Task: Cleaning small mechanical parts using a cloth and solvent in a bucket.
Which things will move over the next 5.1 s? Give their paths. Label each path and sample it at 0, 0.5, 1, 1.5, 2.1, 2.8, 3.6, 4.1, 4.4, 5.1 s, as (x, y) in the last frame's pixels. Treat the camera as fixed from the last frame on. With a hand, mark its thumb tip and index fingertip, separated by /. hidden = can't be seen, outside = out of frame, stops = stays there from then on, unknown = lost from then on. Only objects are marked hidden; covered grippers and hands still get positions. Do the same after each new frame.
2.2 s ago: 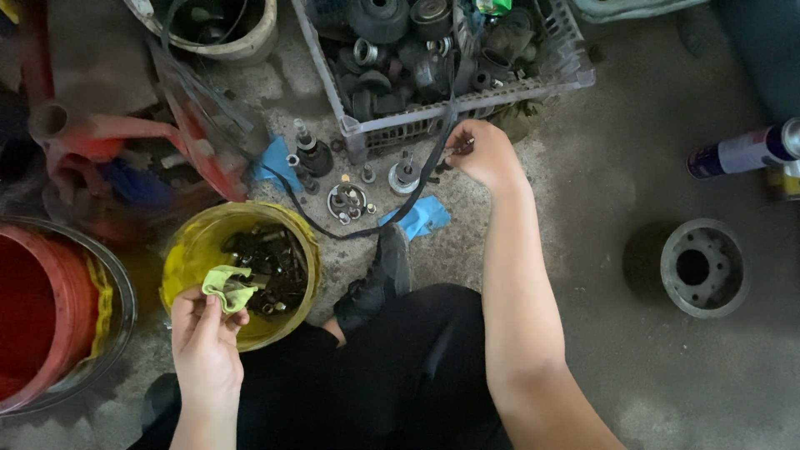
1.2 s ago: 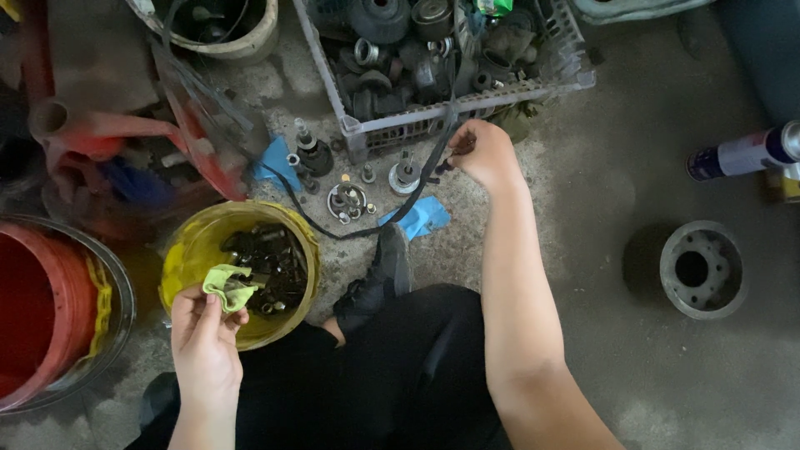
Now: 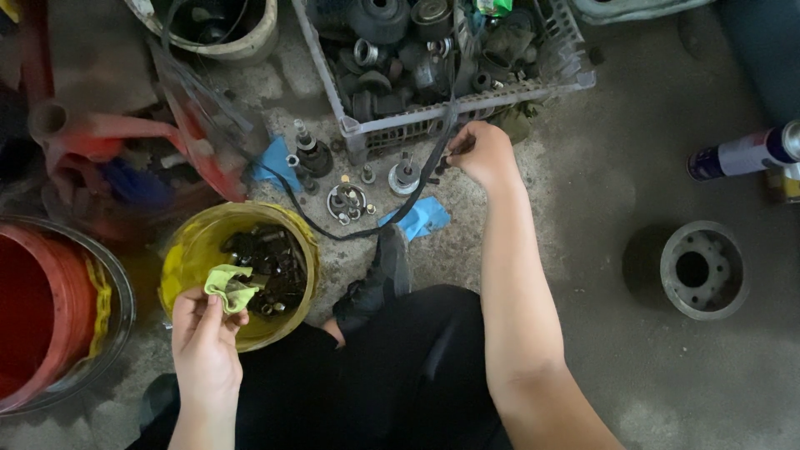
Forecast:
stained green cloth: (230, 286) (229, 287) (229, 288) (230, 288) (231, 288) (232, 290) (233, 290) (233, 290) (234, 291) (247, 288)
dark metal bolt: (442, 167) (442, 167) (442, 167) (442, 167) (442, 167) (442, 167) (442, 167) (442, 167) (447, 179) (458, 203)
left hand: (212, 297)/(214, 289) (211, 297)/(215, 289) (211, 297)/(214, 291) (212, 297)/(214, 291) (212, 297)/(216, 289) (213, 298)/(217, 291) (214, 298)/(217, 293) (213, 298)/(218, 291) (215, 299)/(218, 291) (234, 295)/(237, 289)
right hand: (450, 162)/(456, 148) (450, 162)/(456, 149) (451, 165)/(457, 152) (449, 168)/(454, 152) (449, 169)/(453, 154) (439, 171)/(444, 157) (440, 173)/(442, 162) (450, 171)/(447, 161) (459, 176)/(454, 162) (465, 192)/(462, 182)

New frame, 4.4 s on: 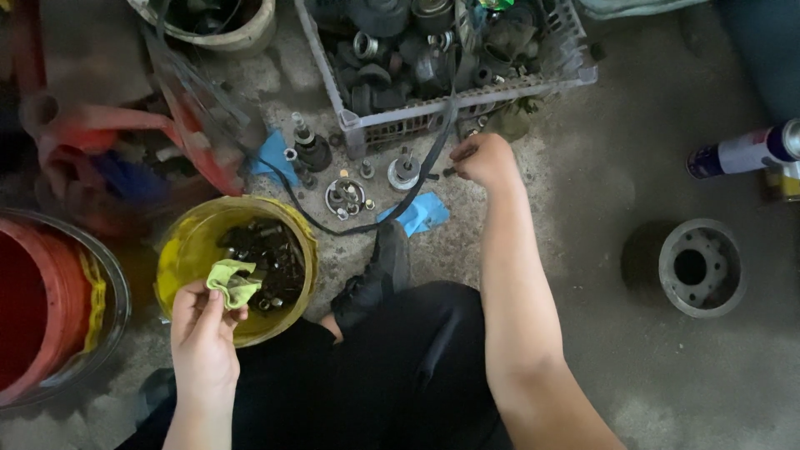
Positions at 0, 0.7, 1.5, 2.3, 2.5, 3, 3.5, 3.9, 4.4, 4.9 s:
stained green cloth: (232, 283) (246, 280) (253, 280) (257, 279) (253, 279) (255, 279) (250, 273) stops
dark metal bolt: (450, 171) (463, 194) (455, 177) (445, 183) (463, 179) (469, 198) (452, 206) (452, 206) (448, 206) (471, 196)
left hand: (213, 290)/(216, 282) (232, 287)/(236, 280) (238, 284)/(243, 279) (242, 282)/(245, 278) (238, 282)/(243, 277) (239, 284)/(244, 277) (229, 278)/(233, 271) stops
right hand: (461, 168)/(456, 154) (467, 185)/(464, 175) (464, 187)/(469, 176) (449, 194)/(459, 180) (468, 189)/(473, 184) (463, 201)/(471, 186) (470, 202)/(480, 190) (495, 178)/(493, 170) (450, 217)/(443, 199) (468, 201)/(479, 184)

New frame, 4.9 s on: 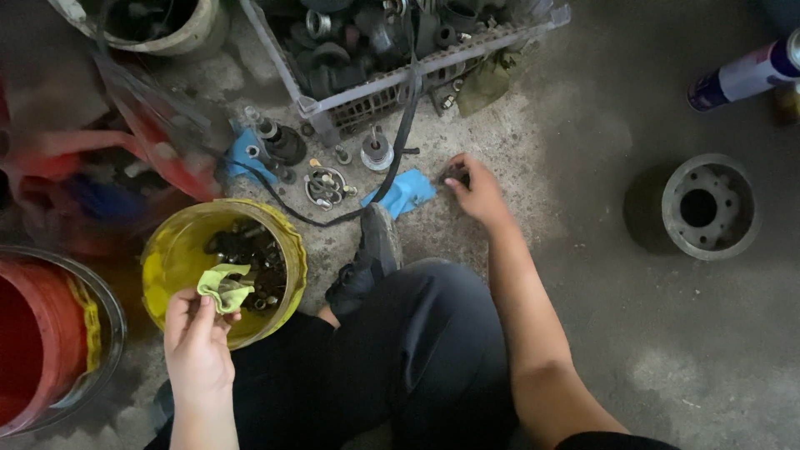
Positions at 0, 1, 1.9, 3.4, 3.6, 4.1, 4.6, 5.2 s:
stained green cloth: (225, 286) (223, 289) (225, 290) (221, 296) (218, 295) (212, 298) (226, 283) (241, 268)
dark metal bolt: (446, 176) (423, 174) (421, 126) (422, 123) (411, 120) hidden hidden hidden
small dark metal ring: hidden hidden hidden hidden (453, 118) (446, 135) (303, 109) (311, 124)
left hand: (204, 297)/(207, 289) (201, 298)/(205, 291) (202, 304)/(208, 293) (197, 310)/(203, 296) (194, 310)/(199, 298) (189, 311)/(193, 301) (208, 290)/(211, 282) (226, 271)/(232, 270)
right hand: (446, 182)/(454, 163) (422, 181)/(423, 165) (417, 135)/(422, 115) (420, 133)/(427, 111) (438, 122)/(446, 112) (455, 124)/(459, 117) (301, 126)/(291, 94) (318, 137)/(311, 121)

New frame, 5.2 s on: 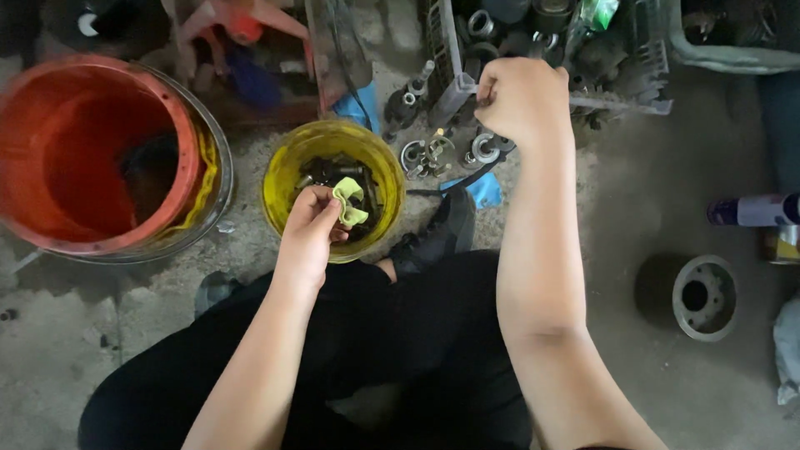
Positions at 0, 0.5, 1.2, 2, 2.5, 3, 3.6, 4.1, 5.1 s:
stained green cloth: (349, 202) (351, 207) (354, 206) (354, 205) (356, 204) (357, 205) (358, 205) (357, 205) (313, 212)
small dark metal ring: (485, 100) hidden hidden hidden hidden hidden hidden hidden (518, 139)
left hand: (335, 199)/(338, 200) (338, 205)/(341, 204) (341, 204)/(344, 204) (341, 203)/(345, 203) (342, 204)/(345, 203) (344, 204)/(347, 203) (344, 204)/(349, 203) (345, 204)/(348, 204) (303, 212)/(312, 188)
right hand: (483, 114)/(487, 97) (484, 105)/(493, 83) (490, 98)/(493, 82) (480, 106)/(490, 82) (478, 108)/(491, 85) (471, 113)/(490, 80) (475, 104)/(498, 68) (475, 105)/(494, 77) (330, 213)/(290, 170)

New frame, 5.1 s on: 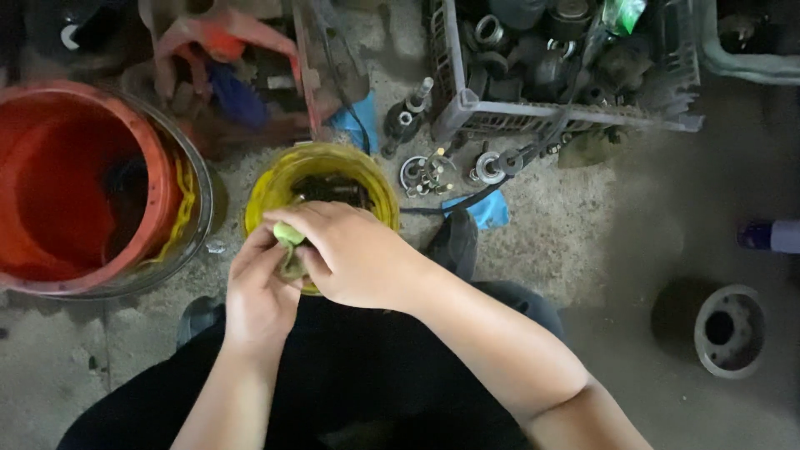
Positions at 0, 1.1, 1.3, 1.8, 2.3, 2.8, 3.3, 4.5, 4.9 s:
stained green cloth: (290, 247) (300, 252) (316, 224) (322, 256) (320, 218) (323, 249) (317, 217) (302, 245) (307, 253)
flat silver washer: hidden hidden hidden hidden hidden hidden hidden (294, 208) (287, 232)
left hand: (281, 243)/(294, 218) (239, 230)/(266, 223) (201, 234)/(241, 232) (177, 238)/(205, 233) (184, 238)/(212, 234) (188, 237)/(211, 236) (187, 235)/(209, 236) (228, 226)/(245, 217) (238, 240)/(278, 224)
right hand: (306, 253)/(265, 208) (290, 245)/(279, 235) (316, 190)/(311, 185) (314, 224)/(322, 224) (334, 234)/(335, 229) (311, 217)/(308, 221) (318, 191)/(301, 189) (317, 215)/(297, 194) (317, 231)/(301, 211)

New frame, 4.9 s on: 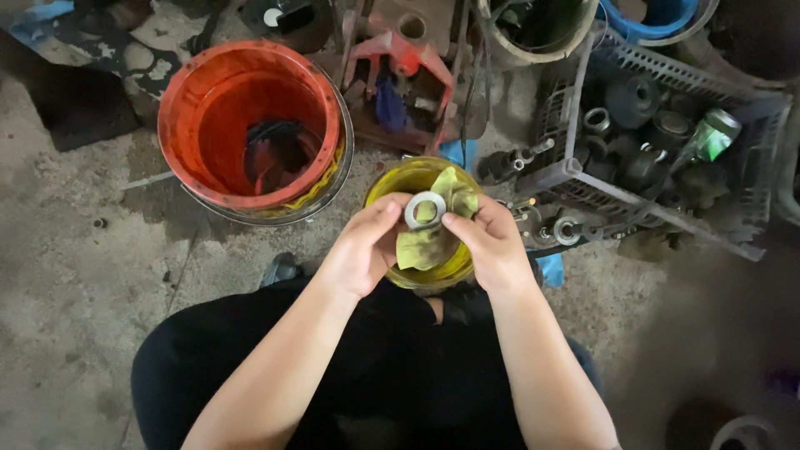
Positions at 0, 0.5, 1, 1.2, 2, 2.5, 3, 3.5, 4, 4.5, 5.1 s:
stained green cloth: (431, 233) (452, 232) (433, 222) (423, 234) (433, 243) (418, 228) (407, 236) (449, 210) (445, 212) (439, 212) (430, 226)
flat silver washer: (425, 210) (406, 195) (409, 196) (409, 195) (408, 204) (408, 209) (402, 205) (434, 195) (446, 190) (450, 191) (429, 205)
left hand: (391, 202)/(420, 202) (386, 197)/(389, 198) (389, 199)/(391, 197) (391, 200)/(390, 196) (414, 226)/(410, 216) (403, 215)/(402, 209) (391, 201)/(390, 184) (426, 218)/(419, 184) (405, 207)/(414, 208) (395, 200)/(402, 197) (397, 238)/(406, 213)
right hand: (448, 218)/(439, 199) (483, 201)/(455, 190) (448, 200)/(420, 189) (445, 207)/(418, 194) (445, 230)/(439, 218) (429, 223)/(426, 215) (417, 233)/(412, 221) (455, 208)/(453, 194) (469, 205)/(471, 190) (474, 203)/(477, 187) (454, 219)/(455, 196)

